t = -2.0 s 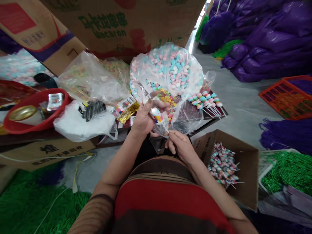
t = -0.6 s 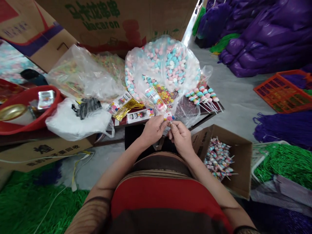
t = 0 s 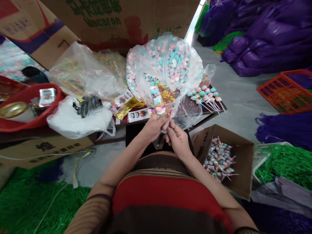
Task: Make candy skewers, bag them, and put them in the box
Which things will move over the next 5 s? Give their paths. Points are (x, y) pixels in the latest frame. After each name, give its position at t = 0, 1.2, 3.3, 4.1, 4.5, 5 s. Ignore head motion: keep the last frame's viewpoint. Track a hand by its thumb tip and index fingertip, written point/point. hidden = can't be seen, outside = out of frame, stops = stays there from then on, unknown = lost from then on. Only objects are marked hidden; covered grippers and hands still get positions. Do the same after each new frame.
wrapped candy skewer: (157, 99) (159, 105) (134, 100) (138, 98) (140, 94) (137, 110)
gold twist tie: hidden hidden (135, 107) (136, 107) (138, 103) (131, 98)
left hand: (172, 114)/(172, 120) (156, 115)/(156, 122) (134, 104)/(135, 112) (138, 104)/(138, 114) (138, 103)/(139, 111) (117, 96)/(127, 96)
right hand: (166, 127)/(164, 131) (152, 108)/(156, 107) (137, 108)/(137, 110) (136, 106)/(140, 111) (138, 103)/(139, 107) (139, 106)/(135, 108)

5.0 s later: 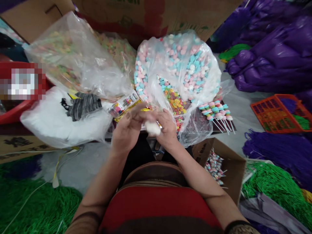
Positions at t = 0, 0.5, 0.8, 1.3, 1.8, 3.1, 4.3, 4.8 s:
wrapped candy skewer: (153, 127) (149, 116) (160, 115) (170, 128) hidden hidden hidden hidden
gold twist tie: (146, 110) (158, 113) hidden hidden hidden hidden hidden hidden
left hand: (133, 111)/(144, 110) (133, 100)/(158, 117) (157, 114)/(158, 137) (167, 135)/(176, 137) (154, 125)/(160, 124) (148, 121)/(149, 118) (145, 123)/(148, 119) (147, 122)/(148, 119)
right hand: (152, 119)/(146, 120) (160, 123)/(155, 126) (165, 120)/(161, 121) (175, 124)/(173, 128) (234, 152)/(230, 150) (191, 121)/(186, 119) (194, 127)/(191, 123) (200, 120)/(196, 119)

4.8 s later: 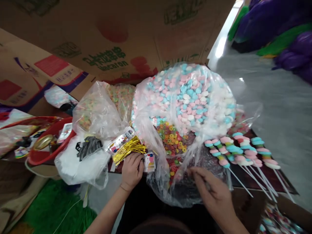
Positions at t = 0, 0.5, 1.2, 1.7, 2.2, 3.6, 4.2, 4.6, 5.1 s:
large clear bag of marshmallows: (183, 114) (178, 115) (177, 117) (175, 116) (177, 114) (173, 113) stops
right hand: (195, 172)/(188, 169) (162, 118)/(160, 109) (171, 107)/(167, 106) (149, 114)/(145, 113) (160, 100)/(160, 96) (176, 101)/(172, 99) (177, 111)/(175, 109) (166, 115)/(165, 114) (162, 119)/(162, 117)

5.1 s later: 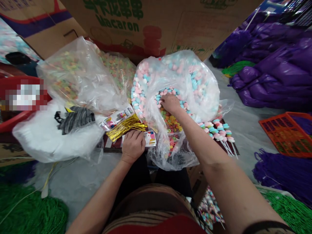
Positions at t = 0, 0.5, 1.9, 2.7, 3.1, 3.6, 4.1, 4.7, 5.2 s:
clear printed candy wrapper: (148, 139) (148, 139) (148, 139) (145, 138) (169, 152) (184, 157) (181, 163) (178, 163) (170, 147)
left hand: (144, 137)/(144, 133) (143, 137)/(144, 134) (144, 133)/(143, 131) (140, 131)/(141, 132) (169, 157)/(164, 147) (185, 160)/(173, 163) (182, 162)/(167, 167) (179, 162)/(174, 163) (167, 150)/(165, 151)
right hand: (162, 101)/(161, 100) (171, 110)/(175, 109) unknown

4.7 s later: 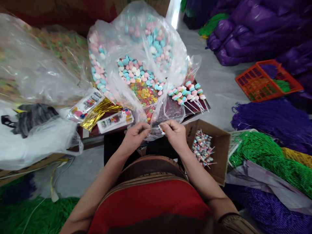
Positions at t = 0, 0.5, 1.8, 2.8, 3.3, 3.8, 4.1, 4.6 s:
pastel candy skewer: (177, 98) (178, 97) (169, 119) (179, 125) (175, 123) (173, 125) (172, 126) (159, 108)
clear printed candy wrapper: (155, 131) (145, 120) (142, 120) (145, 125) (145, 125) (145, 124) (145, 126) (147, 125)
left hand: (152, 129)/(150, 132) (140, 123)/(139, 125) (135, 125)/(134, 124) (136, 126)/(137, 124) (136, 125)/(137, 124) (137, 125)/(138, 123) (136, 124)/(137, 122) (138, 125)/(139, 124)
right hand: (159, 122)/(161, 131) (188, 102)/(186, 105) (188, 120)/(185, 121) (195, 123)/(193, 123) (195, 125)/(191, 126) unknown

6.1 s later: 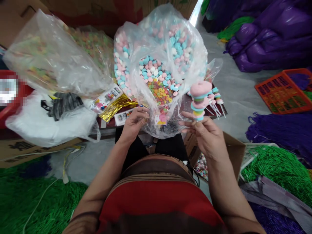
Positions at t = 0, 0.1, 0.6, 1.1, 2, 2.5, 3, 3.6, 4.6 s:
pastel candy skewer: (199, 102) (190, 113) (179, 122) (175, 129) (172, 124) (166, 111) (159, 103) (157, 99) (150, 98)
clear printed candy wrapper: (156, 119) (153, 118) (154, 118) (158, 125) (161, 121) (153, 103) (155, 96) (154, 94) (149, 95)
left hand: (148, 119)/(148, 119) (145, 119)/(145, 119) (147, 119)/(146, 119) (152, 122)/(152, 122) (156, 119)/(158, 116) (159, 102)/(164, 85) (176, 100)/(170, 102) (168, 115)/(164, 119) (174, 111)/(173, 102)
right hand: (193, 123)/(191, 124) (196, 128)/(193, 128) (198, 131)/(194, 130) (196, 132)/(192, 131) (188, 131)/(186, 134) (183, 124)/(178, 125) (174, 126)/(168, 126) (172, 125)/(165, 121) (163, 129)/(159, 135)

